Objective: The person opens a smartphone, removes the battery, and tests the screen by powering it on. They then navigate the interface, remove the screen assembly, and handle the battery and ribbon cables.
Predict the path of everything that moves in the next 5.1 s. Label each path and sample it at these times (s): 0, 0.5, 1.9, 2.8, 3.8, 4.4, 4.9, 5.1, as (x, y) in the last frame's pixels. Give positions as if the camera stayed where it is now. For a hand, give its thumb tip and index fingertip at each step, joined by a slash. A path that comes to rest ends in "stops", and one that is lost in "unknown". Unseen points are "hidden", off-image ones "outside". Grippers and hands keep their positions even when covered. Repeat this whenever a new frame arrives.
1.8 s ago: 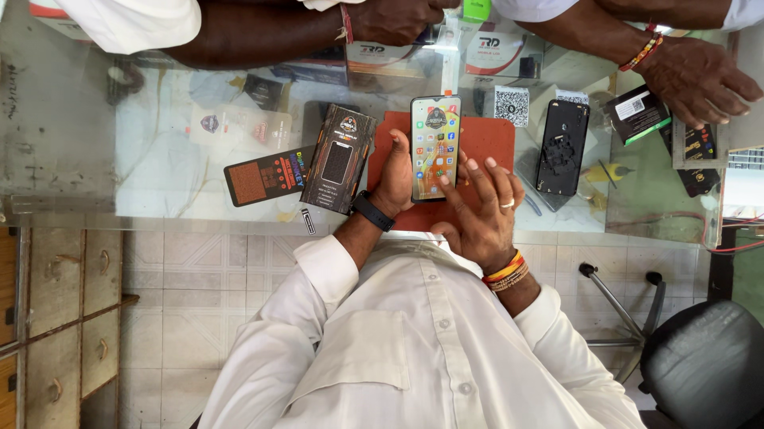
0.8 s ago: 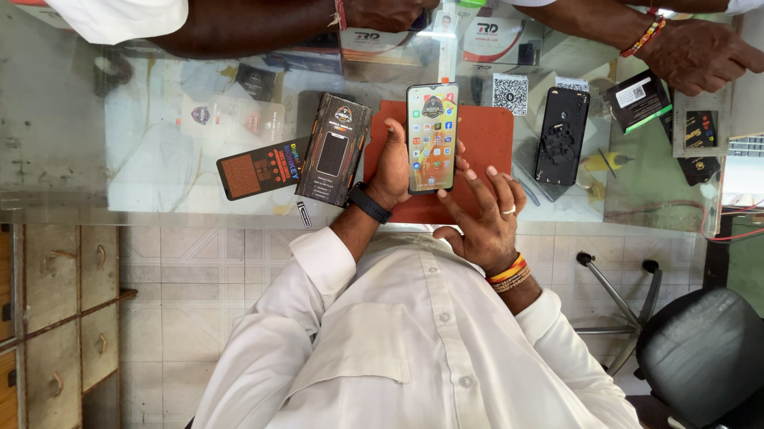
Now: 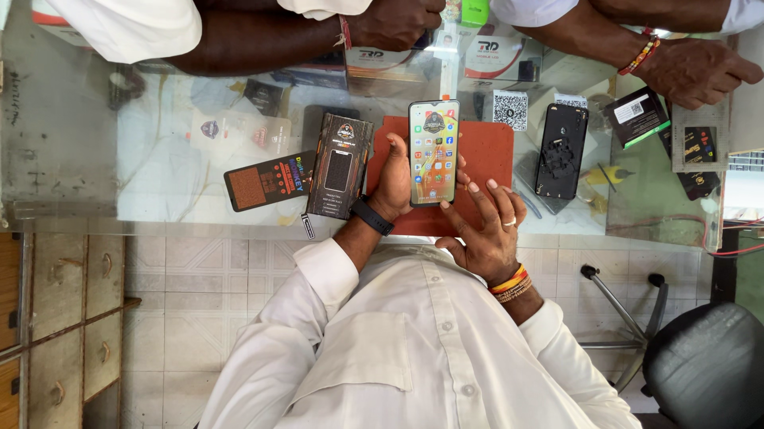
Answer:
smartphone with stickered screen film: (433, 153) (435, 152) (444, 136) stops
left hand: (383, 131)/(462, 132) (384, 130)/(461, 132) (396, 115)/(467, 121) (396, 106)/(460, 96) (388, 108)/(466, 113) (387, 114)/(465, 112) (394, 119)/(463, 92) (394, 119)/(460, 93)
right hand: (424, 239)/(438, 198) (411, 247)/(421, 204) (439, 224)/(459, 181) (433, 167)/(453, 107) (426, 214)/(455, 202) (427, 208)/(454, 196) (432, 182)/(455, 135) (430, 168)/(453, 113)

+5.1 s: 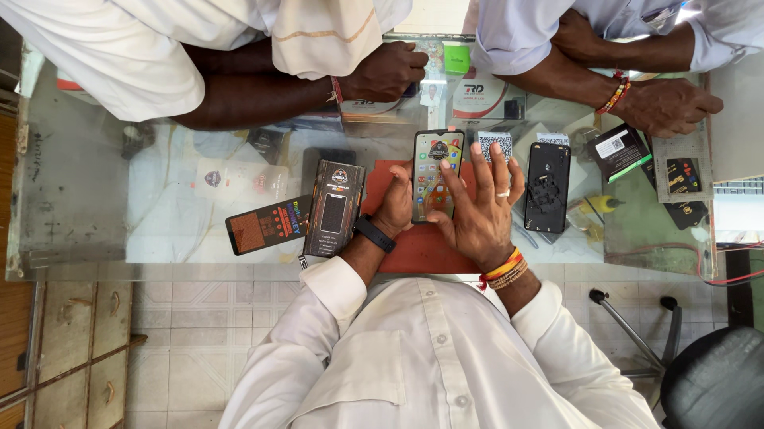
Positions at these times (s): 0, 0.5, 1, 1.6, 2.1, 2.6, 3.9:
left hand: (387, 166)/(449, 138) (388, 165)/(456, 153) (389, 162)/(449, 146) (388, 162)/(447, 142) (389, 165)/(454, 152) stops
right hand: (423, 211)/(442, 160) (435, 212)/(456, 164) (432, 218)/(453, 172) (410, 240)/(420, 187) (438, 228)/(455, 181) (435, 225)/(453, 189) (420, 234)/(432, 181)

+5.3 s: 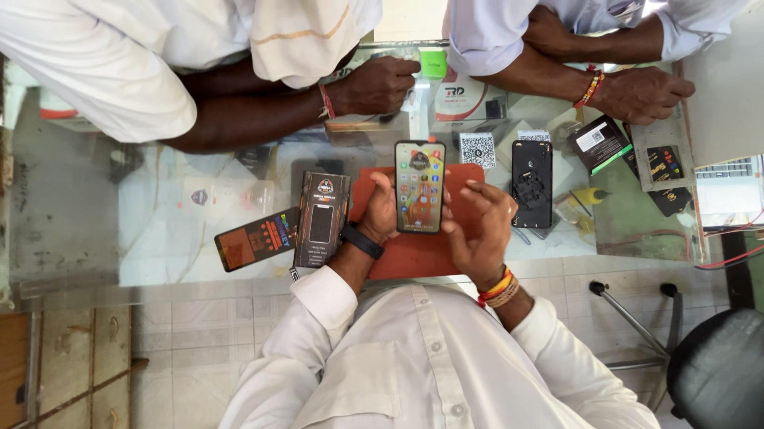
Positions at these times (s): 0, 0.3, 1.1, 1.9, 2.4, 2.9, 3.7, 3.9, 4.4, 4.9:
smartphone with stickered screen film: (419, 186) (421, 197) (428, 205) (420, 204) (421, 205) (413, 179) (420, 174) (419, 174) (419, 176) (427, 181)
left hand: (370, 171)/(443, 170) (371, 176)/(445, 178) (433, 210)/(448, 185) (418, 199)/(436, 190) (417, 202)/(436, 192) (402, 164)/(425, 158) (374, 153)/(442, 156) (381, 151)/(442, 157) (382, 150)/(436, 149) (395, 155)/(442, 155)
right hand: (444, 217)/(463, 189) (438, 172)/(442, 157) (444, 189)/(449, 185) (426, 204)/(440, 181) (419, 217)/(436, 203) (445, 213)/(450, 195) (447, 216)/(437, 203) (444, 216)/(435, 203) (444, 218)/(449, 203) (413, 231)/(426, 189)

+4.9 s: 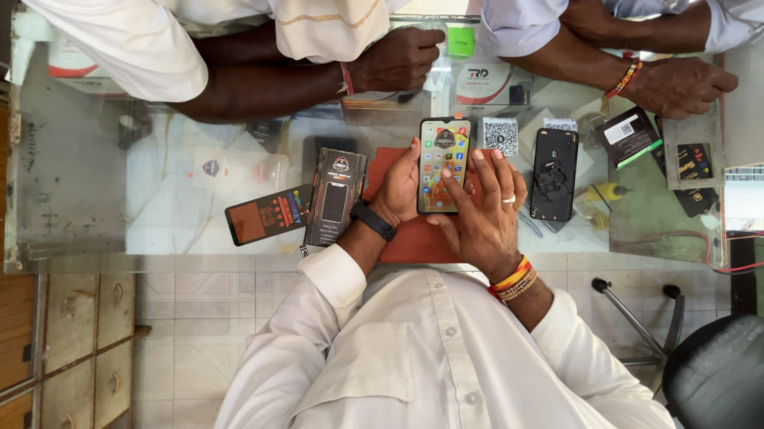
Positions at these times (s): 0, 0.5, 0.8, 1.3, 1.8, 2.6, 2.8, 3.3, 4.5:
right hand: (427, 215)/(445, 172) (426, 218)/(442, 175) (423, 198)/(440, 152) (425, 189)/(444, 139) (437, 207)/(463, 160) (413, 196)/(429, 145) (424, 203)/(447, 154) (443, 210)/(478, 164) (407, 189)/(425, 131)

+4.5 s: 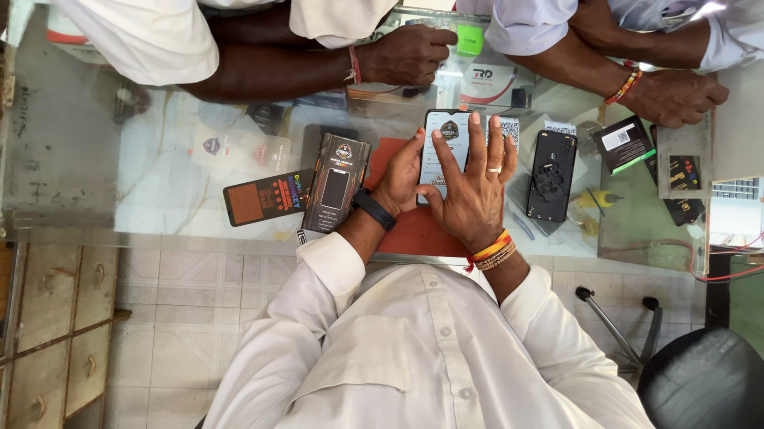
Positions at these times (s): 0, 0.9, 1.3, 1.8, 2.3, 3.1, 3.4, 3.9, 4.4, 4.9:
left hand: (422, 124)/(462, 124) (414, 118)/(467, 128) (402, 114)/(463, 123) (392, 117)/(464, 131) (396, 120)/(462, 134) stops
right hand: (410, 180)/(432, 123) (431, 211)/(462, 162) (432, 213)/(449, 178) (405, 211)/(422, 171) (403, 208)/(420, 164) (405, 208)/(423, 165) (408, 204)/(428, 165) (414, 199)/(436, 165) (419, 198)/(440, 167) unknown

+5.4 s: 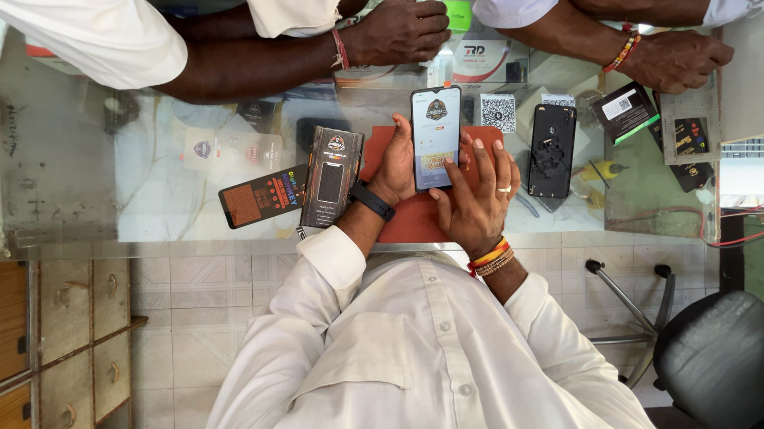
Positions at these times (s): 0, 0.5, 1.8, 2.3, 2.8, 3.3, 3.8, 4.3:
right hand: (424, 178)/(443, 148) (417, 188)/(435, 156) (411, 191)/(428, 157) (415, 187)/(433, 156) (421, 184)/(439, 157) (425, 179)/(443, 153) (410, 198)/(425, 164) (408, 197)/(425, 162)

